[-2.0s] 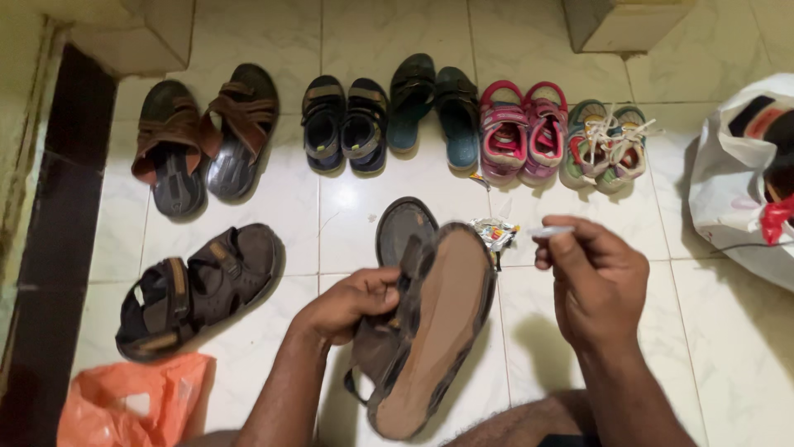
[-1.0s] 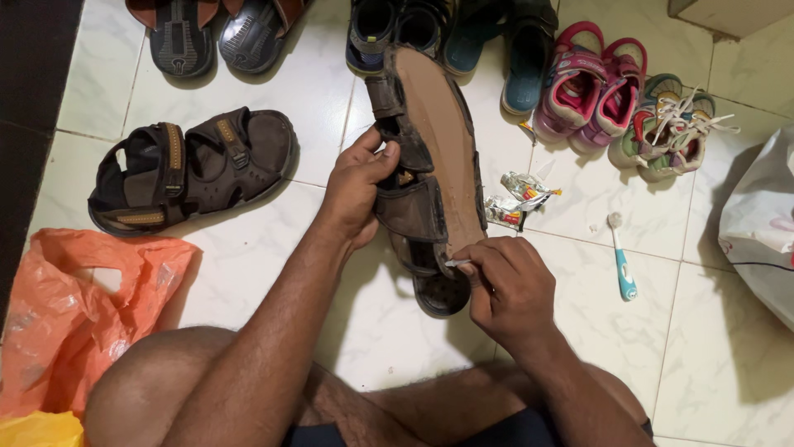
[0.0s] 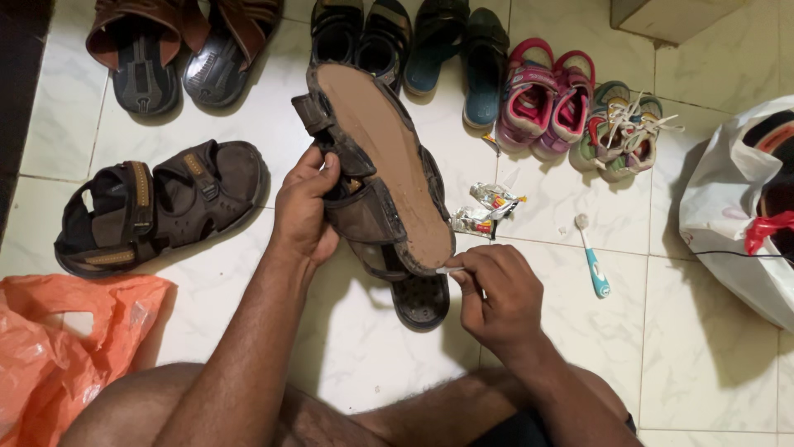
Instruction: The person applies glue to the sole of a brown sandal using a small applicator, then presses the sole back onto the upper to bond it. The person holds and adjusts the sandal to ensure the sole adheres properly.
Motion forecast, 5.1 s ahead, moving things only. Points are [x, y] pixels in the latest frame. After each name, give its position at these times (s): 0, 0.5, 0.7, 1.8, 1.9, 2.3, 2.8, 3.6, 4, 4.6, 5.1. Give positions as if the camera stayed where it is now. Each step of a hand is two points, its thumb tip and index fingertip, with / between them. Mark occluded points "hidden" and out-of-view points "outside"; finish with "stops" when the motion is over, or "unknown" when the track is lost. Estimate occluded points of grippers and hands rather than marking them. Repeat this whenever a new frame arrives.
brown strapped sandal: [378, 174] [380, 172] [379, 171] [389, 176] [390, 180] [387, 177] [388, 176] [392, 179] [385, 178] [427, 241] [468, 228]
small white glue applicator: [453, 271] [453, 267] [455, 266] [481, 236] [486, 242] [491, 243] [474, 255] [479, 245] [505, 226] hidden hidden
left hand: [334, 152]/[351, 136] [336, 153]/[352, 139] [334, 152]/[351, 138] [345, 155]/[363, 140] [345, 158]/[362, 140] [343, 156]/[361, 140] [342, 155]/[360, 139] [348, 160]/[367, 141] [356, 158]/[366, 136] [440, 231]/[390, 174] [484, 264]/[457, 189]
right hand: [458, 266]/[454, 263] [461, 267]/[456, 260] [463, 263]/[461, 261] [497, 239]/[484, 227] [506, 243]/[488, 233] [513, 243]/[498, 230] [485, 255]/[482, 248] [481, 241]/[482, 241] [516, 234]/[514, 227] [474, 288]/[490, 231] [472, 267]/[481, 230]

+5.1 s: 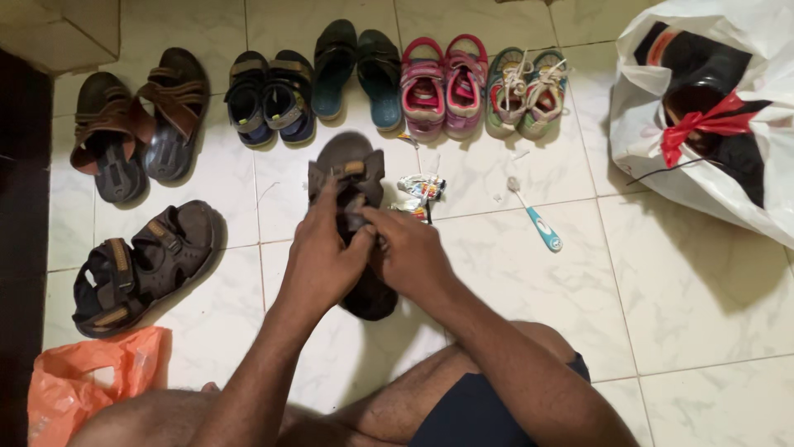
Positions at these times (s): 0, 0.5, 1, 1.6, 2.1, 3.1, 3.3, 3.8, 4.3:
brown strapped sandal: [350, 205] [353, 226] [352, 232] [354, 231] [348, 233] [349, 228] [353, 226] [356, 228] [362, 236]
left hand: [369, 230]/[332, 176] [267, 224]/[263, 207] [296, 221]/[292, 208] [298, 221]/[295, 210] [303, 224]/[298, 209] [356, 286]/[345, 207] [358, 287]/[346, 209] [360, 288]/[344, 215] [351, 264]/[342, 199]
right hand: [370, 238]/[361, 203] [387, 229]/[378, 200] [387, 232]/[378, 209] [386, 228]/[378, 205] [386, 231]/[379, 207] [384, 236]/[380, 211] [381, 237]/[384, 205] [355, 287]/[354, 261] [376, 292]/[369, 277]

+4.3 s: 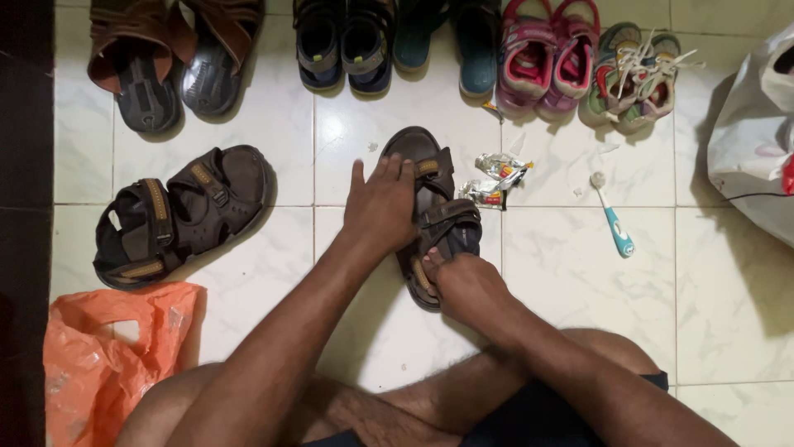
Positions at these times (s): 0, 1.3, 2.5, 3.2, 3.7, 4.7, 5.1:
brown strapped sandal: [432, 214] [431, 208] [425, 208] [426, 218] [421, 208] [410, 195] [392, 165]
left hand: [419, 245]/[412, 167] [424, 191]/[414, 134] [413, 238]/[400, 155] [413, 209]/[409, 147] [421, 239]/[381, 153] [362, 200]/[379, 172] [357, 184]/[365, 183]
right hand: [444, 278]/[432, 259] [426, 267]/[424, 258] [547, 283]/[490, 273] [428, 235]/[423, 257] [586, 182]/[554, 191] [471, 141]/[470, 131] [392, 143]/[386, 98]

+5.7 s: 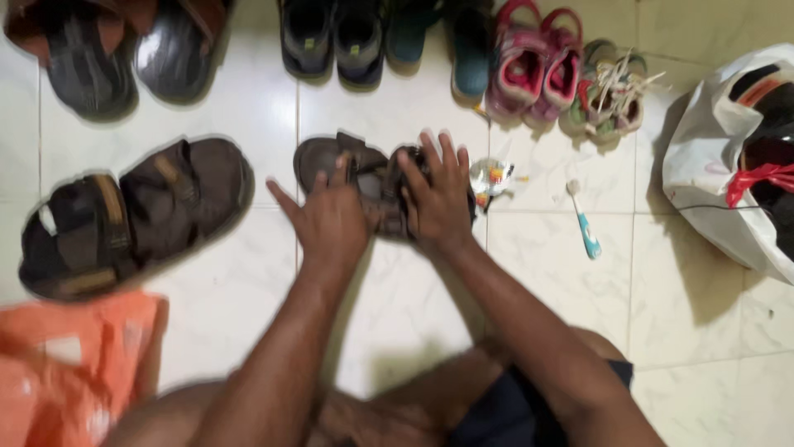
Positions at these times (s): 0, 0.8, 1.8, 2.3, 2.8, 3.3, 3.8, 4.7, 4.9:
brown strapped sandal: [385, 189] [386, 174] [389, 190] [393, 189] [392, 171] [397, 195] [383, 230] [375, 217] [378, 214]
left hand: [374, 212]/[350, 194] [364, 203]/[354, 212] [385, 224]/[358, 178] [391, 218]/[360, 173] [394, 220]/[362, 169] [394, 217]/[368, 165] [373, 201]/[371, 198] [392, 212]/[371, 179] [388, 212]/[373, 182]
right hand: [400, 183]/[398, 148] [533, 127]/[566, 92] [514, 189]/[531, 155] [531, 215]/[604, 135] [503, 173]/[573, 98] [504, 128]/[534, 68] [555, 180]/[515, 169] [366, 37]/[381, 105] outside/[428, 66]

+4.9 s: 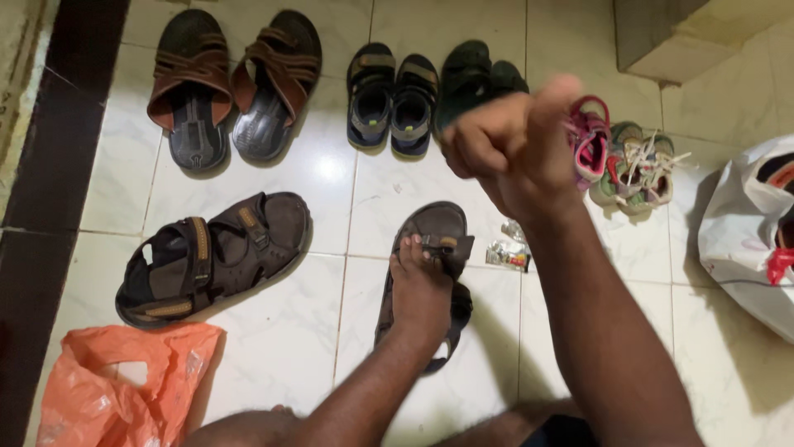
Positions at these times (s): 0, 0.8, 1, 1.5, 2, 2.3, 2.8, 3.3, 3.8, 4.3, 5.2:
brown strapped sandal: [428, 286] [428, 285] [428, 294] [436, 303] [430, 298] [427, 306] [464, 313] [429, 316] [425, 323] [417, 322] [423, 306]
left hand: [438, 285]/[426, 255] [443, 280]/[427, 248] [446, 283]/[430, 251] [438, 294]/[459, 236] [417, 277]/[445, 233] [424, 268]/[445, 237] [447, 290]/[478, 265] [433, 282]/[458, 253] [431, 295]/[454, 267] [429, 297]/[453, 269] [423, 328]/[421, 275]
right hand: [533, 118]/[494, 170] [406, 188]/[425, 204] [481, 171]/[468, 215] [588, 254]/[558, 282] [542, 260]/[523, 280] [549, 260]/[529, 279] [566, 253]/[543, 263] [526, 249]/[511, 257] [526, 248]/[511, 257] [521, 248]/[505, 257] [570, 238]/[532, 259]

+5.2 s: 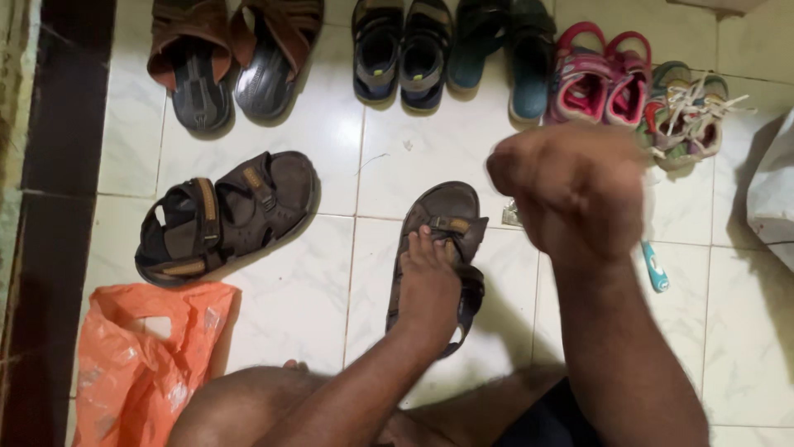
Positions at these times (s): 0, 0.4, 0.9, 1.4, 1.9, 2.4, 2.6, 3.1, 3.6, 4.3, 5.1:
brown strapped sandal: [439, 267] [437, 265] [444, 267] [449, 263] [446, 257] [455, 257] [443, 256] [449, 257] [455, 251] [444, 251] [442, 248]
left hand: [439, 289]/[437, 236] [454, 281]/[444, 237] [459, 289]/[450, 240] [456, 286]/[447, 242] [455, 289]/[447, 237] [458, 276]/[473, 240] [448, 278]/[463, 239] [418, 259]/[412, 245] [396, 239]/[391, 222] [366, 240]/[361, 228] [368, 258]/[362, 250]
right hand: [590, 189]/[548, 215] [412, 154]/[432, 194] [439, 160]/[448, 197] [459, 169]/[490, 179] [570, 191]/[544, 240] [548, 203]/[514, 234] [547, 198]/[511, 226] [572, 196]/[525, 220] [563, 197]/[520, 219] [440, 264]/[440, 228] [435, 263]/[438, 227]

